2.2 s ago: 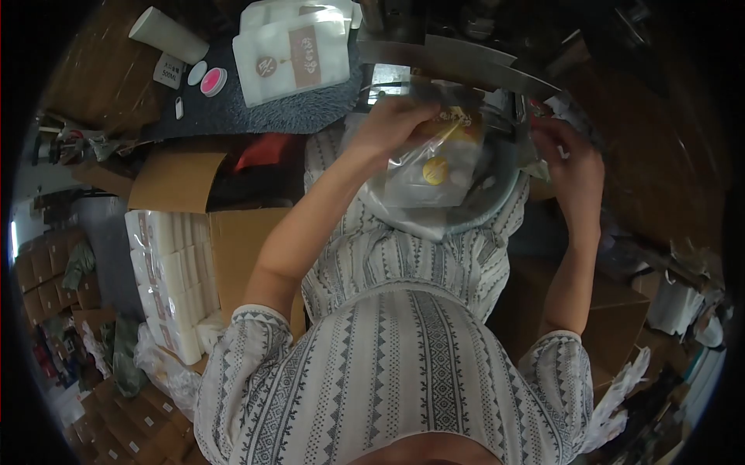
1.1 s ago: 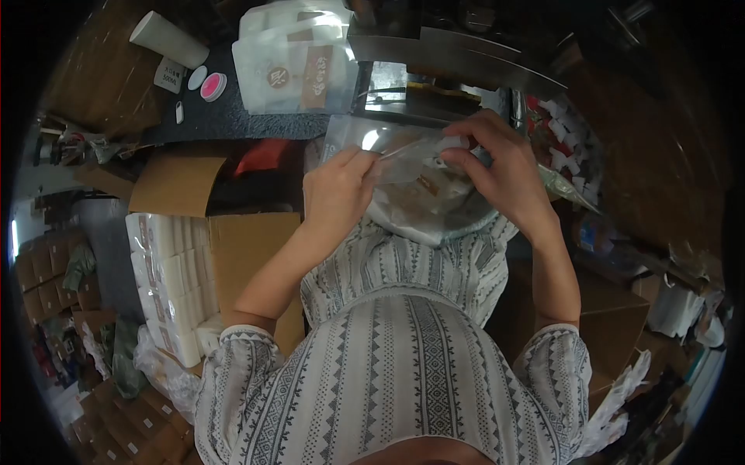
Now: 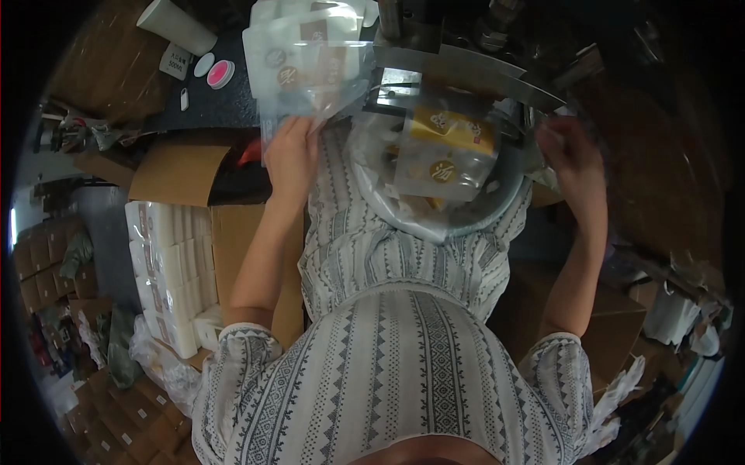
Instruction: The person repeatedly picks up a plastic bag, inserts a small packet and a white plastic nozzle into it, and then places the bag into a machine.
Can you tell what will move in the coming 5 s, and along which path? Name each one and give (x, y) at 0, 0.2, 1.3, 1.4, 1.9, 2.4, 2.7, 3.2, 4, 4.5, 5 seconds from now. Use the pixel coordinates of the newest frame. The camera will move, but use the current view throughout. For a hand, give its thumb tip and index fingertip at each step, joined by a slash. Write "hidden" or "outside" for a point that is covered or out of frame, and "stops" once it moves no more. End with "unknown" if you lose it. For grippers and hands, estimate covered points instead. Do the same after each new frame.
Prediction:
clear printed plastic pouch: (312, 95) (345, 127) (445, 146) (445, 146) hidden hidden hidden hidden hidden hidden hidden
clear printed plastic pouch: hidden (309, 78) (310, 104) (321, 108) (426, 166) (439, 170) (451, 167) (447, 150) hidden hidden hidden
clear printed plastic pouch: hidden hidden hidden hidden (303, 53) (303, 53) (303, 53) (303, 53) (323, 113) (446, 158) (445, 156)
clear printed plastic pouch: hidden hidden hidden hidden hidden hidden hidden hidden (306, 66) (306, 66) (313, 84)
white plastic nozzle: hidden hidden hidden hidden (469, 134) (487, 136) (479, 119) hidden hidden hidden hidden
white plastic nozzle: hidden hidden hidden hidden hidden hidden hidden hidden (508, 127) (466, 99) hidden
left hand: (329, 130)/(324, 118) (337, 140)/(336, 134) (330, 125)/(322, 101) (321, 134)/(316, 121) (419, 179)/(415, 170) (437, 173)/(433, 170) (441, 163)/(438, 168) (391, 88)/(390, 84) (321, 139)/(321, 125) (439, 149)/(434, 155) (350, 111)/(338, 92)
right hand: (538, 139)/(541, 127) (449, 135)/(451, 115) (558, 133)/(561, 124) (551, 145)/(551, 131) (471, 146)/(466, 124) (489, 143)/(487, 129) (507, 134)/(505, 114) (567, 157)/(576, 150) (512, 139)/(513, 121) (512, 132)/(511, 110) (554, 143)/(554, 126)

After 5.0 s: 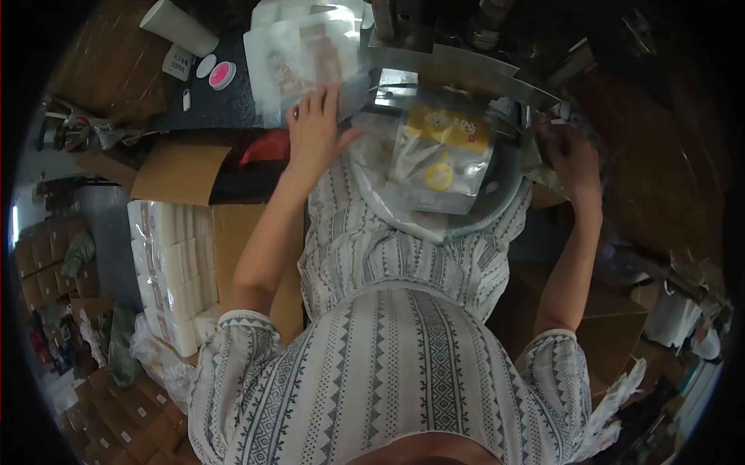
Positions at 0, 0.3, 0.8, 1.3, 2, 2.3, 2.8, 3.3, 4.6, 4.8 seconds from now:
clear printed plastic pouch: (312, 86) (340, 125) (444, 152) (442, 154) hidden hidden hidden hidden hidden hidden
clear printed plastic pouch: hidden (306, 69) (306, 69) (309, 108) (444, 162) (443, 152) (443, 152) hidden hidden hidden
clear printed plastic pouch: hidden hidden hidden hidden (302, 59) (302, 59) (336, 129) (444, 160) hidden hidden
clear printed plastic pouch: hidden hidden hidden hidden hidden hidden (306, 62) (306, 62) (430, 167) (446, 153)
white plastic nozzle: hidden hidden hidden (534, 127) (463, 92) hidden hidden hidden hidden hidden
left hand: (349, 112)/(337, 93) (333, 140)/(332, 134) (439, 111)/(441, 117) (320, 129)/(313, 122) (436, 135)/(434, 143) (399, 93)/(383, 84) (329, 139)/(328, 135) (443, 124)/(439, 137) (421, 165)/(417, 169) (438, 120)/(442, 134)
right hand: (551, 142)/(551, 126) (458, 131)/(451, 108) (532, 140)/(536, 118) (540, 140)/(540, 126) (502, 135)/(504, 109) (564, 152)/(568, 138) (481, 139)/(475, 117) (519, 138)/(521, 116) (477, 136)/(476, 117) (531, 134)/(533, 121)

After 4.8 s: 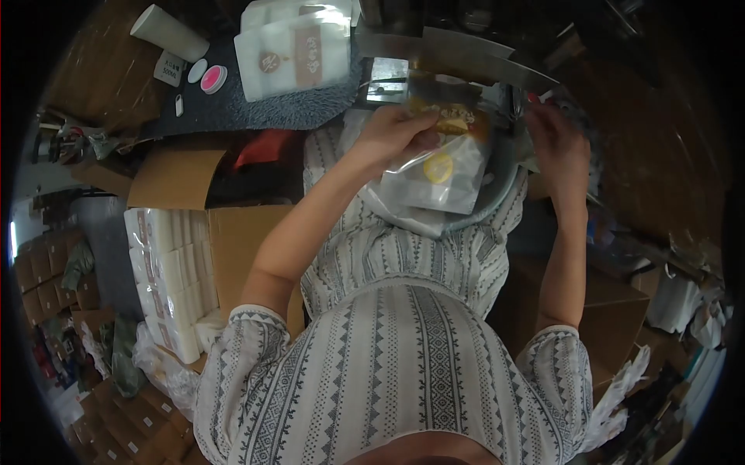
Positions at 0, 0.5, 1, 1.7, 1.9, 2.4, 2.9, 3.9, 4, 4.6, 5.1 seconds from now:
clear printed plastic pouch: (296, 58) (304, 104) (427, 160) (441, 146) (441, 146) hidden hidden hidden hidden hidden hidden
clear printed plastic pouch: hidden hidden (298, 60) (309, 85) (307, 103) (380, 136) (407, 148) (436, 150) (436, 150) hidden hidden
clear printed plastic pouch: hidden hidden hidden hidden hidden (294, 56) (294, 56) (311, 102) (337, 112) (440, 147) (435, 144)
clear printed plastic pouch: hidden hidden hidden hidden hidden hidden hidden (308, 69) (308, 69) (308, 69) (311, 84)
white plastic nozzle: hidden (533, 121) (456, 115) hidden hidden hidden hidden hidden hidden hidden hidden
white plastic nozzle: hidden hidden hidden hidden hidden (433, 141) (462, 142) hidden hidden hidden hidden
white plastic nozzle: hidden hidden hidden hidden hidden hidden hidden (544, 126) (493, 114) hidden hidden
left hand: (431, 114)/(436, 127) (317, 135)/(312, 118) (420, 163)/(415, 162) (344, 122)/(333, 87) (320, 127)/(316, 102) (373, 151)/(369, 145) (412, 162)/(411, 156) (304, 121)/(301, 119) (325, 131)/(322, 127) (428, 113)/(427, 128) (343, 118)/(328, 88)
right hand: (524, 122)/(525, 110) (537, 131)/(537, 118) (455, 137)/(456, 110) (556, 130)/(554, 118) (561, 127)/(560, 115) (432, 151)/(435, 123) (455, 159)/(454, 133) (542, 130)/(547, 117) (498, 131)/(499, 108) (512, 122)/(514, 101) (548, 125)/(550, 106)

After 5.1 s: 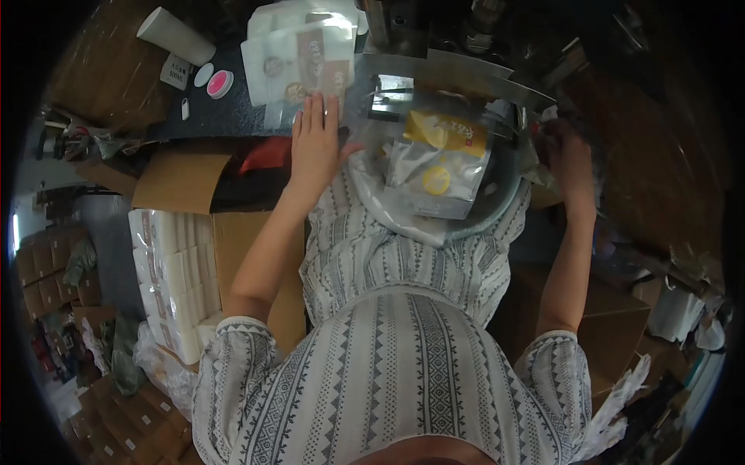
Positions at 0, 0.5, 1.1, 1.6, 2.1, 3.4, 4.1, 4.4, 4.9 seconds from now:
clear printed plastic pouch: (317, 93) (354, 132) (442, 150) (437, 167) (437, 167) hidden hidden hidden hidden
clear printed plastic pouch: hidden (299, 62) (299, 62) (299, 62) (300, 81) (433, 171) (441, 157) (441, 157) hidden
clear printed plastic pouch: hidden hidden hidden hidden hidden (303, 82) (312, 111) (348, 135) (448, 153)
left hand: (348, 127)/(333, 97) (340, 148)/(340, 142) (433, 124)/(432, 143) (329, 62)/(332, 62) (340, 67)/(315, 39) (428, 159)/(429, 155) (327, 132)/(321, 115) (338, 149)/(338, 144) (440, 122)/(439, 135)
right hand: (552, 136)/(554, 118) (477, 142)/(469, 114) (441, 231)/(431, 206) (407, 208)/(404, 182) (520, 223)/(509, 213) (490, 139)/(486, 120) (547, 147)/(548, 133) (476, 144)/(475, 117) (514, 143)/(518, 120)

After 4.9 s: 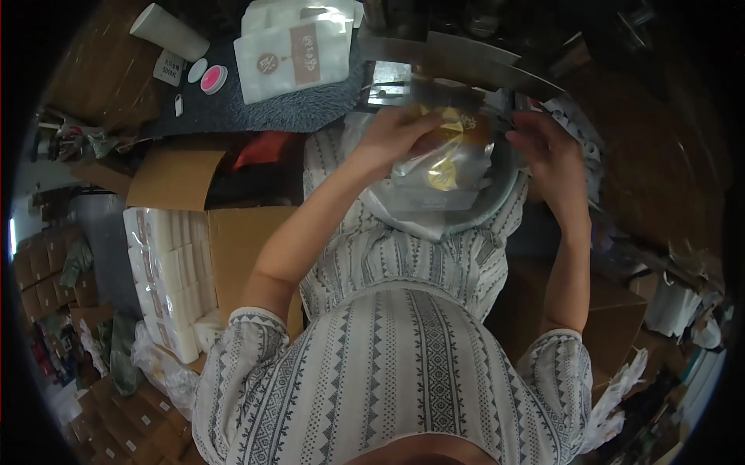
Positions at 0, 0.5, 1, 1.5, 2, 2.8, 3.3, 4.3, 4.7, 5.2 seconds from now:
clear printed plastic pouch: (293, 60) (306, 88) (360, 123) (441, 150) (438, 147) hidden hidden hidden hidden hidden
clear printed plastic pouch: hidden hidden (302, 86) (302, 86) (304, 95) (413, 164) (440, 148) hidden hidden hidden
clear printed plastic pouch: hidden hidden hidden hidden hidden (301, 68) (300, 66) (438, 151) (439, 143) hidden
clear printed plastic pouch: hidden hidden hidden hidden hidden hidden hidden (295, 62) (311, 94) (366, 138)
left hand: (437, 116)/(435, 128) (341, 122)/(326, 93) (335, 137)/(334, 132) (433, 119)/(433, 129) (331, 132)/(318, 100) (402, 172)/(396, 169) (348, 75)/(322, 62) (433, 112)/(434, 117) (341, 120)/(329, 95) (344, 152)/(343, 145)
right hand: (511, 137)/(516, 114) (537, 122)/(537, 112) (447, 125)/(454, 101) (528, 138)/(530, 117) (541, 127)/(543, 117) (452, 152)/(443, 125) (545, 145)/(548, 134) (543, 137)/(543, 118) (551, 144)/(552, 133) (445, 139)/(445, 111)

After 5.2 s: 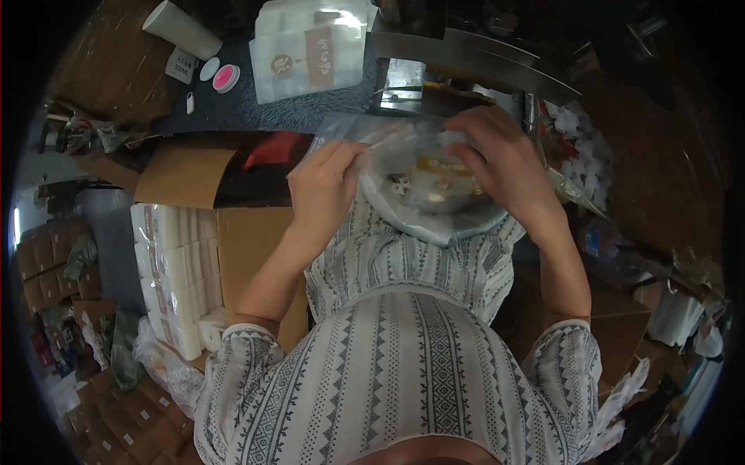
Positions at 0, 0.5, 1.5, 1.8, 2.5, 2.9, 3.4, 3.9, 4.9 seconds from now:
clear printed plastic pouch: (382, 142) (452, 158) hidden hidden hidden hidden hidden hidden hidden
clear printed plastic pouch: (307, 63) (307, 63) (361, 135) (419, 156) (450, 159) (449, 160) hidden hidden hidden
clear printed plastic pouch: hidden hidden (313, 66) (313, 66) (313, 66) (328, 97) (396, 142) (451, 153) hidden
clear printed plastic pouch: hidden hidden hidden hidden hidden hidden (310, 66) (310, 66) (397, 151)
white plastic nozzle: hidden hidden (455, 126) (475, 142) hidden hidden hidden hidden hidden
left hand: (357, 154)/(357, 147) (448, 127)/(449, 139) (359, 149)/(362, 141) (402, 166)/(402, 160) (444, 114)/(444, 127) (350, 122)/(342, 102) (366, 156)/(365, 149) (442, 131)/(439, 143) (379, 163)/(377, 160)
right hand: (458, 145)/(459, 118) (528, 145)/(531, 125) (468, 136)/(462, 113) (483, 155)/(478, 134) (546, 127)/(549, 116) (552, 134)/(555, 128) (458, 136)/(464, 113) (528, 137)/(531, 120) (448, 152)/(444, 128)

